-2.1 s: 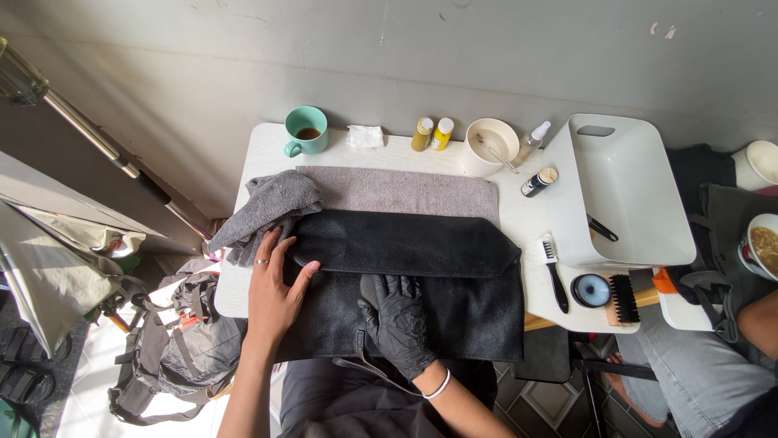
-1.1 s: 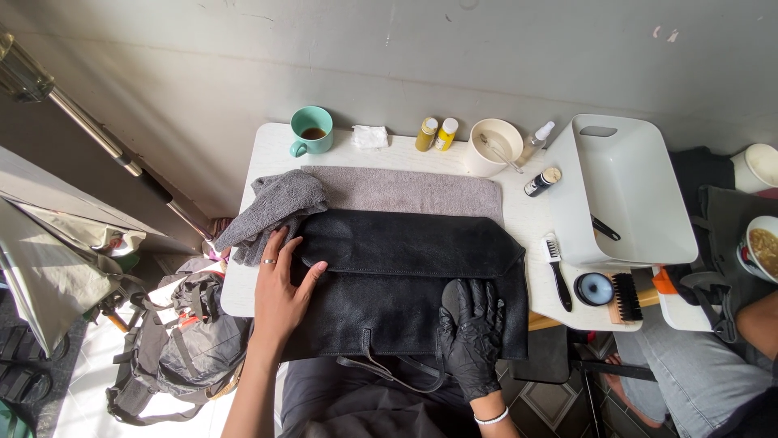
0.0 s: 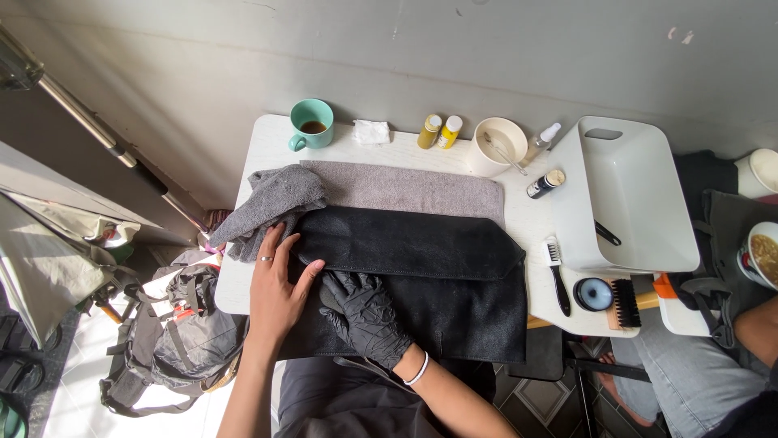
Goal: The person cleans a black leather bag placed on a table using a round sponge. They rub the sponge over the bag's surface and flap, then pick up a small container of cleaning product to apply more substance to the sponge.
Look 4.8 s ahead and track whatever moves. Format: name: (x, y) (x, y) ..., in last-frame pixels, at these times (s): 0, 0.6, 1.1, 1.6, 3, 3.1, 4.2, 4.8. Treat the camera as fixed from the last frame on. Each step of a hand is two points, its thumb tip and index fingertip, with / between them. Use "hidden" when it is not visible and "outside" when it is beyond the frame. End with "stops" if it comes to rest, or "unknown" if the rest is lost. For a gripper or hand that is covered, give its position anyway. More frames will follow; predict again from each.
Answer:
round dark sponge: (334, 292) (375, 307) (451, 298) (407, 296) (441, 296) (440, 296) (356, 295) (430, 299)
right hand: (323, 308)/(319, 270) (365, 328)/(367, 289) (434, 306)/(449, 281) (388, 306)/(402, 278) (424, 304)/(438, 278) (422, 304)/(437, 276) (332, 317)/(348, 281) (413, 315)/(424, 282)

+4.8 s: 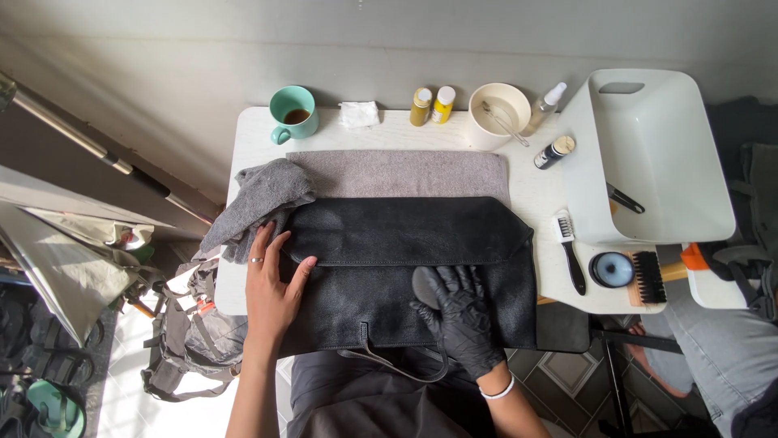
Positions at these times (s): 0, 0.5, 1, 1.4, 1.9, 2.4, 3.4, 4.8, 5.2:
round dark sponge: (428, 286) (425, 276) (354, 281) (379, 296) (447, 281) (367, 279) (410, 291) (361, 286) (412, 288)
right hand: (411, 304)/(422, 269) (396, 280)/(416, 254) (340, 298)/(338, 263) (369, 319)/(366, 276) (422, 282)/(446, 259) (353, 301)/(357, 260) (394, 308)/(403, 270) (349, 305)/(350, 265) (394, 306)/(403, 270)

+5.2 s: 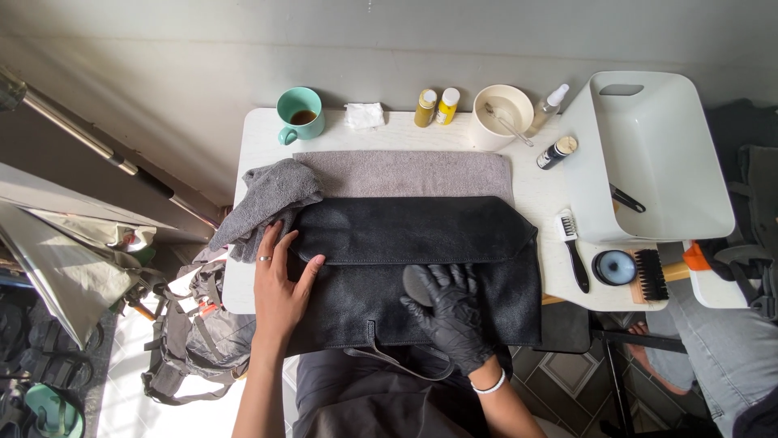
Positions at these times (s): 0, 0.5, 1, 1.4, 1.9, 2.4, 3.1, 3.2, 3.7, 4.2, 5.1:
round dark sponge: (419, 286) (432, 274) (336, 283) (331, 299) (430, 285) (467, 275) (355, 306) (382, 303) (453, 216) (361, 230) (361, 228)
left hand: (323, 257)/(296, 234) (321, 255)/(294, 232) (320, 255)/(292, 231) (316, 259)/(291, 233) (319, 259)/(295, 233) (333, 262)/(302, 229) (329, 265)/(300, 230) (332, 266)/(301, 230) (342, 264)/(300, 232) stops
right hand: (402, 303)/(410, 268) (418, 285)/(434, 263) (328, 297)/(323, 267) (329, 320)/(313, 284) (413, 301)/(426, 266) (448, 272)/(475, 257) (351, 333)/(343, 288) (373, 327)/(373, 287) (429, 226)/(460, 192) (358, 256)/(357, 223) (363, 228)/(362, 193)

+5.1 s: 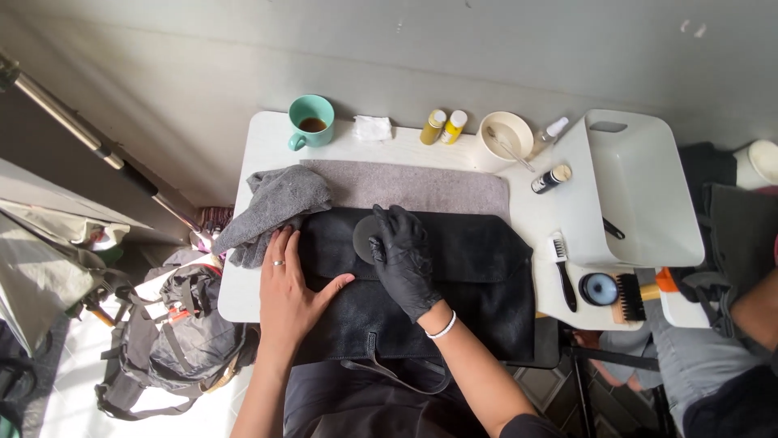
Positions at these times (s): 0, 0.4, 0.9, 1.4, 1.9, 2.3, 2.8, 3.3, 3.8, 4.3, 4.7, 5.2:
round dark sponge: (371, 240) (332, 228) (330, 246) (389, 264) (459, 260) (453, 253) (377, 258) (453, 270) (487, 254) (390, 243) (413, 266) (498, 253)
left hand: (352, 278)/(298, 233) (351, 282)/(294, 227) (341, 286)/(298, 226) (327, 272)/(304, 232) (329, 271)/(305, 234) (326, 272)/(299, 240) (335, 272)/(305, 240) (338, 272)/(307, 239) (337, 270)/(305, 237) (343, 269)/(314, 236) stops
right hand: (373, 240)/(375, 205) (316, 242)/(322, 208) (316, 261)/(313, 232) (374, 280)/(375, 241) (441, 265)/(460, 232) (432, 257)/(454, 226) (358, 269)/(370, 229) (436, 279)/(455, 244) (468, 254)/(494, 226) (367, 253)/(386, 213) (396, 279)/(405, 238) (474, 253)/(503, 222)

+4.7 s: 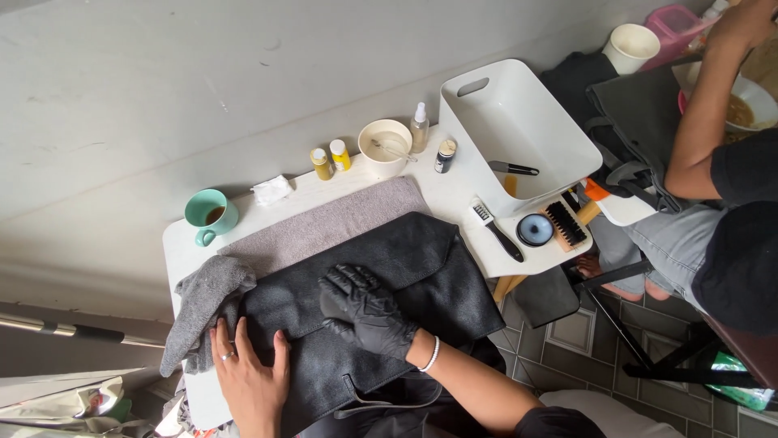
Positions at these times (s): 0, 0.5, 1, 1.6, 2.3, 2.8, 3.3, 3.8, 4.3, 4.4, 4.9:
round dark sponge: (338, 303) (417, 250) (379, 258) (333, 306) (405, 247) (306, 295) (388, 273) (357, 250) (347, 296) (371, 281) (385, 241)
right hand: (326, 323)/(319, 281) (396, 261)/(408, 220) (361, 273)/(367, 232) (325, 331)/(315, 285) (388, 257)/(400, 220) (295, 317)/(290, 276) (375, 294)/(378, 251) (337, 267)/(348, 224) (334, 315)/(330, 273) (357, 301)/(358, 258) (364, 252)/(380, 213)

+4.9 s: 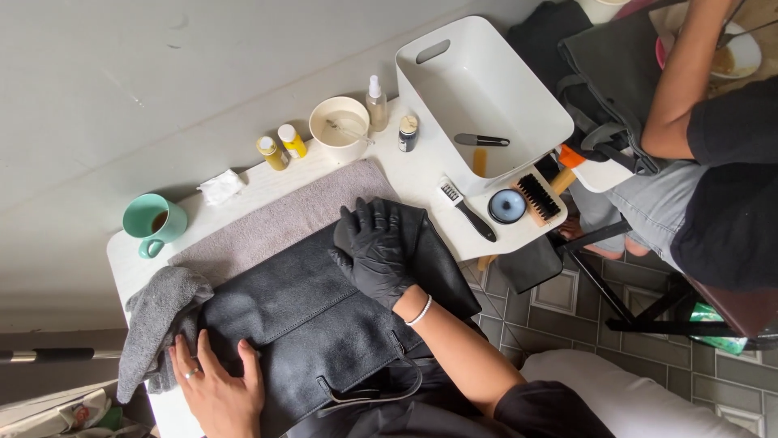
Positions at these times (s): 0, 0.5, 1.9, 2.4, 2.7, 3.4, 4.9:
round dark sponge: (351, 236) (357, 264) (382, 233) (376, 223) (376, 225) (374, 227) (365, 228)
right hand: (329, 250)/(343, 207) (341, 287)/(344, 241) (365, 245)/(377, 203) (359, 238)/(370, 197) (359, 239)/(370, 198) (360, 242)/(371, 201) (353, 244)/(359, 202)

